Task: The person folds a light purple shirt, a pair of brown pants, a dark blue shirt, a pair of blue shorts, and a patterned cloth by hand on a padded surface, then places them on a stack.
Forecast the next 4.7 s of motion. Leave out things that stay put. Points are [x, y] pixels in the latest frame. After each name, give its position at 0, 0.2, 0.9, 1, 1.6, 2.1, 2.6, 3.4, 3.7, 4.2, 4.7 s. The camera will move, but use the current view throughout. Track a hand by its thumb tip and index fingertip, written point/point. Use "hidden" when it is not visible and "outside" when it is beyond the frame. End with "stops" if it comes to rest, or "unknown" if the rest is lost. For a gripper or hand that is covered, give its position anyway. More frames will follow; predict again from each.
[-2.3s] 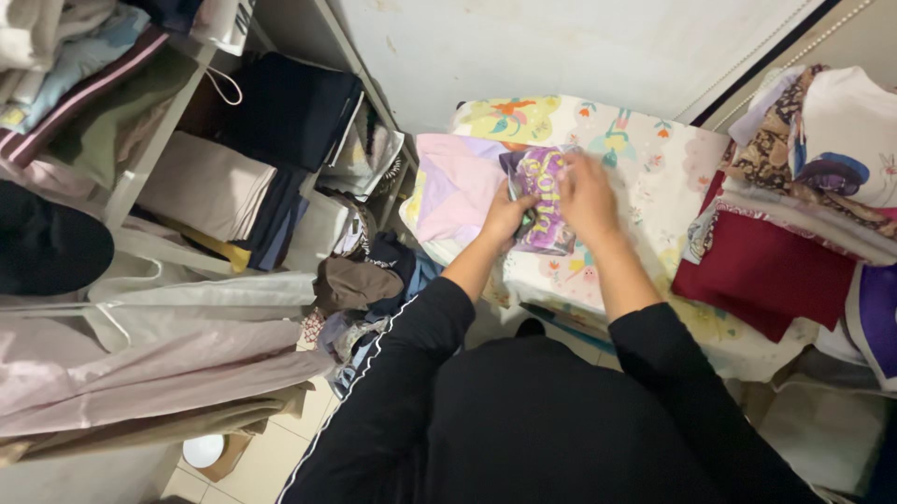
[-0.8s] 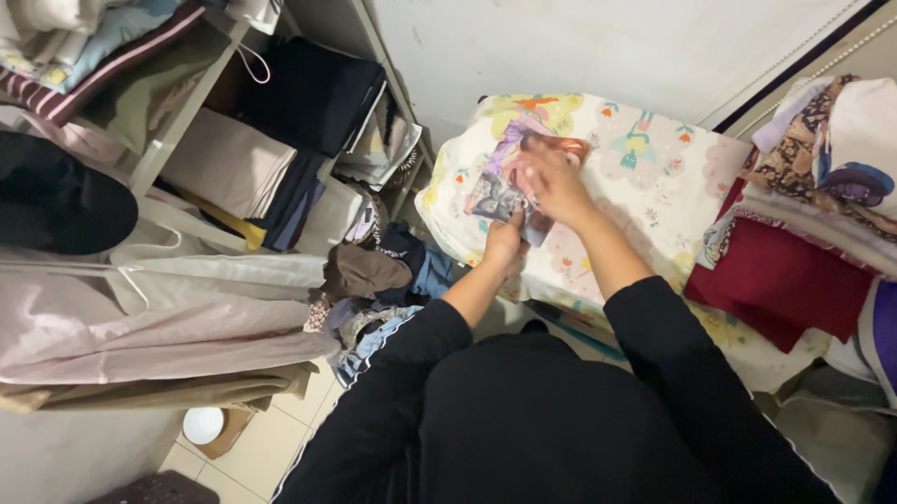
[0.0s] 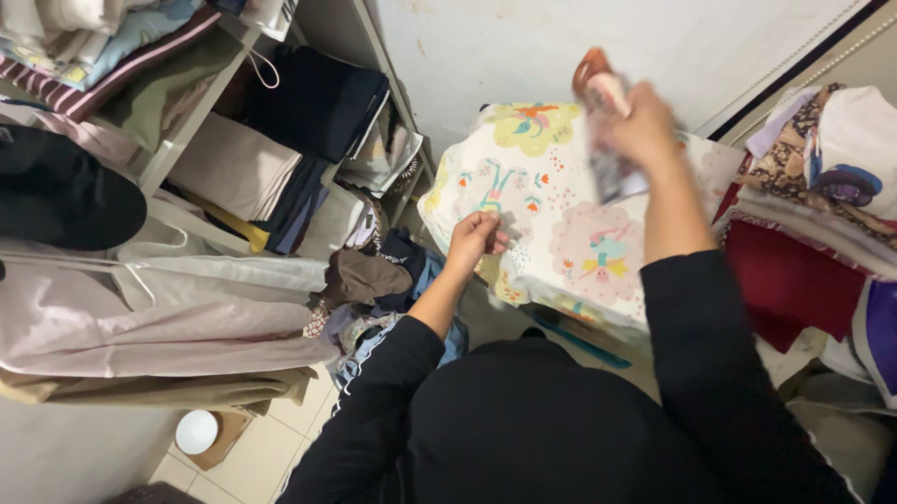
light purple printed shirt: [611, 129] [627, 81] [560, 218] [569, 222] [655, 223] outside outside outside hidden hidden hidden
brown pants: [367, 277] [367, 277] [367, 277] [367, 277] [367, 277] [367, 277] [367, 277] [367, 277] [367, 277] [367, 277] [379, 298]
left hand: [494, 215]/[498, 224] [498, 210]/[501, 214] [509, 209]/[498, 208] [511, 201]/[500, 198] [603, 208]/[585, 181] [894, 130]/[865, 75] outside [621, 252]/[610, 226] [433, 365]/[433, 353] [388, 412]/[387, 405] [378, 389]/[379, 384]
right hand: [603, 121]/[624, 111] [620, 121]/[626, 95] [606, 220]/[614, 189] [635, 219]/[651, 195] [702, 236]/[731, 220] outside outside [720, 242]/[735, 212] [489, 365]/[482, 347] [424, 373]/[418, 360] [376, 331]/[378, 313]

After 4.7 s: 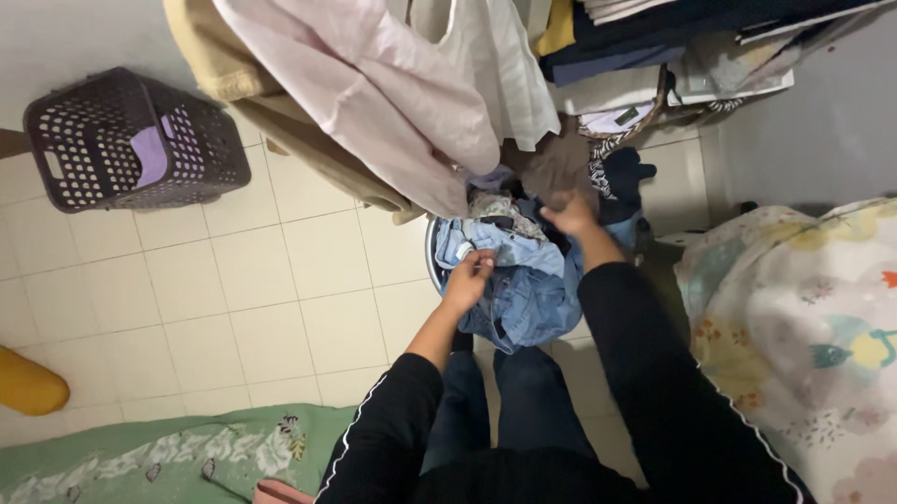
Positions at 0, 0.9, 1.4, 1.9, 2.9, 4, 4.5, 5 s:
brown pants: [558, 171] [530, 283] [545, 363] [626, 403] [643, 418] [638, 375] [694, 471] [621, 453]
left hand: [490, 263]/[491, 256] [511, 325]/[510, 270] [575, 438]/[589, 382] outside [605, 480]/[654, 490] [506, 323]/[537, 310] outside outside
right hand: [538, 208]/[554, 193] [544, 356]/[570, 313] [632, 452]/[648, 429] [661, 493]/[686, 464] outside outside outside outside/[696, 496]

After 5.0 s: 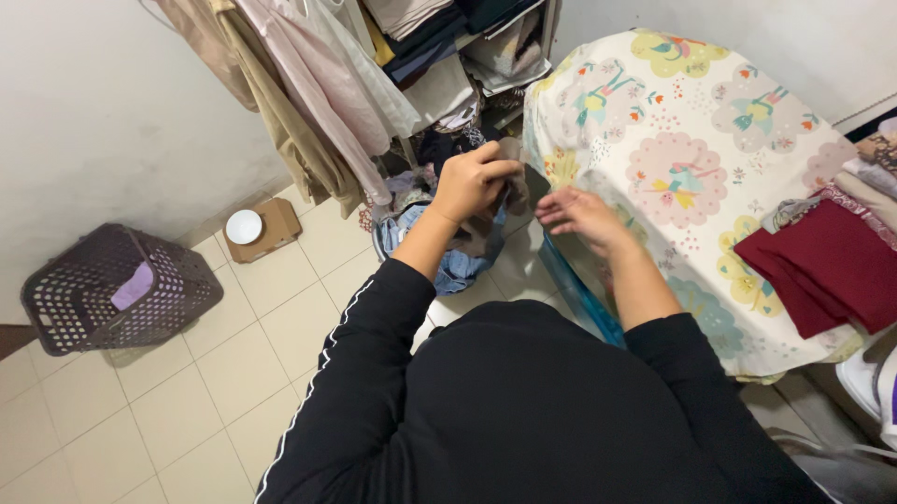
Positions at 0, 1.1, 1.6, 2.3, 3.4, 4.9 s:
brown pants: [491, 203] [485, 194] [476, 172] [480, 191] [463, 130] [508, 147]
left hand: [501, 176]/[519, 168] [476, 182]/[492, 172] [338, 144]/[329, 138] [478, 129]/[463, 124] [364, 60]/[360, 37] [500, 130]/[483, 101]
right hand: [566, 186]/[545, 206] [537, 183]/[535, 171] [701, 104]/[706, 98] [520, 161]/[523, 157] [589, 155]/[592, 137] [521, 147]/[520, 130]

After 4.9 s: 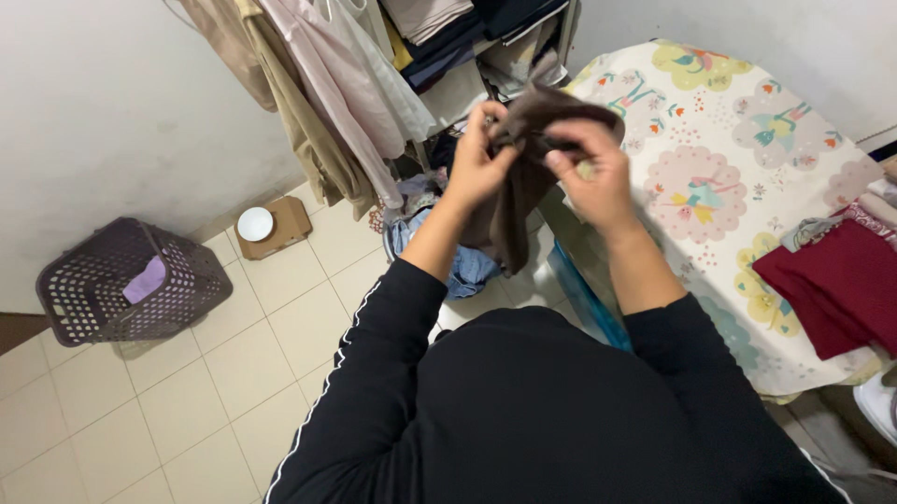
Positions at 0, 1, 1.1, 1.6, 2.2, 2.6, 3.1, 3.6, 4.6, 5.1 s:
brown pants: [530, 161] [586, 134] [621, 123] [692, 136] [704, 135] [687, 142] [538, 164] [521, 160] [722, 129] [679, 137]
left hand: [522, 144]/[507, 115] [536, 91]/[553, 76] [570, 67]/[588, 61] [725, 18]/outside [676, 140]/[658, 129] [645, 148]/[661, 112] [553, 101]/[565, 81] [501, 123]/[511, 100] [797, 87]/[803, 82] [708, 140]/[702, 104]
right hand: [544, 162]/[543, 145] [631, 149]/[634, 136] [670, 144]/[666, 131] [792, 75]/[829, 73] [707, 163]/[716, 177] [717, 154]/[730, 146] [621, 126]/[634, 117] [569, 165]/[578, 150] [805, 155]/[813, 162] [741, 155]/[765, 156]

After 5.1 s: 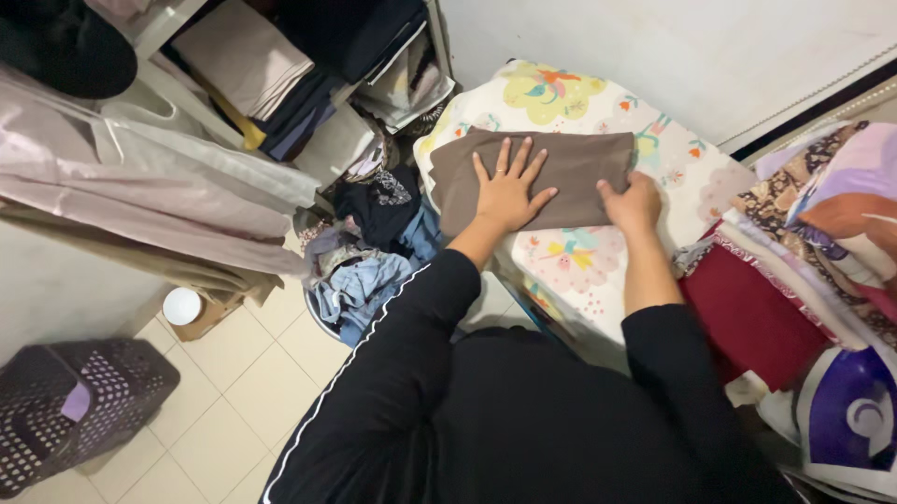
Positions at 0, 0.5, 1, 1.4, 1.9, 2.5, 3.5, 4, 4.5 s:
brown pants: [535, 179] [500, 173] [512, 175] [621, 187] outside outside [866, 186] stops
left hand: [554, 193]/[543, 151] [432, 160]/[472, 149] [459, 186]/[453, 166] [536, 180]/[536, 163] [813, 183]/[820, 156] outside/[885, 104] outside outside [489, 261]/[495, 247]
right hand: [600, 184]/[625, 177] [495, 175]/[513, 154] [511, 180]/[522, 175] [641, 190]/[676, 163] outside outside outside outside [536, 292]/[540, 277]

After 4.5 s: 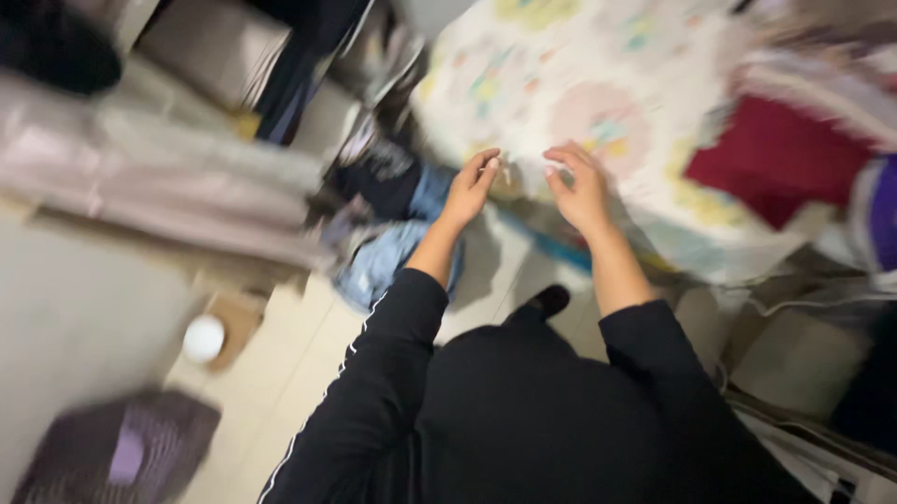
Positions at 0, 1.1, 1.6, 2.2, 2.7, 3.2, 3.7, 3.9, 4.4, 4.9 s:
dark blue printed shirt: [376, 178] [395, 167] [391, 196] [391, 210] [387, 227] [418, 194] [395, 219] [413, 242] [439, 214] [429, 238]
left hand: [495, 163]/[497, 151] [373, 264]/[370, 258] [380, 243]/[334, 231] [291, 227]/[284, 209] [328, 212]/[321, 199] [253, 230]/[249, 227] [330, 221]/[342, 217] [348, 200]/[359, 203] [416, 255]/[368, 205] [385, 205]/[379, 193]
right hand: [551, 168]/[552, 151] [395, 198]/[385, 175] [382, 191]/[381, 196] [427, 150]/[439, 163] [414, 244]/[410, 220] [502, 129]/[497, 123] [455, 239]/[438, 204] [424, 293]/[397, 257] [438, 213]/[428, 216] [427, 242]/[424, 243]

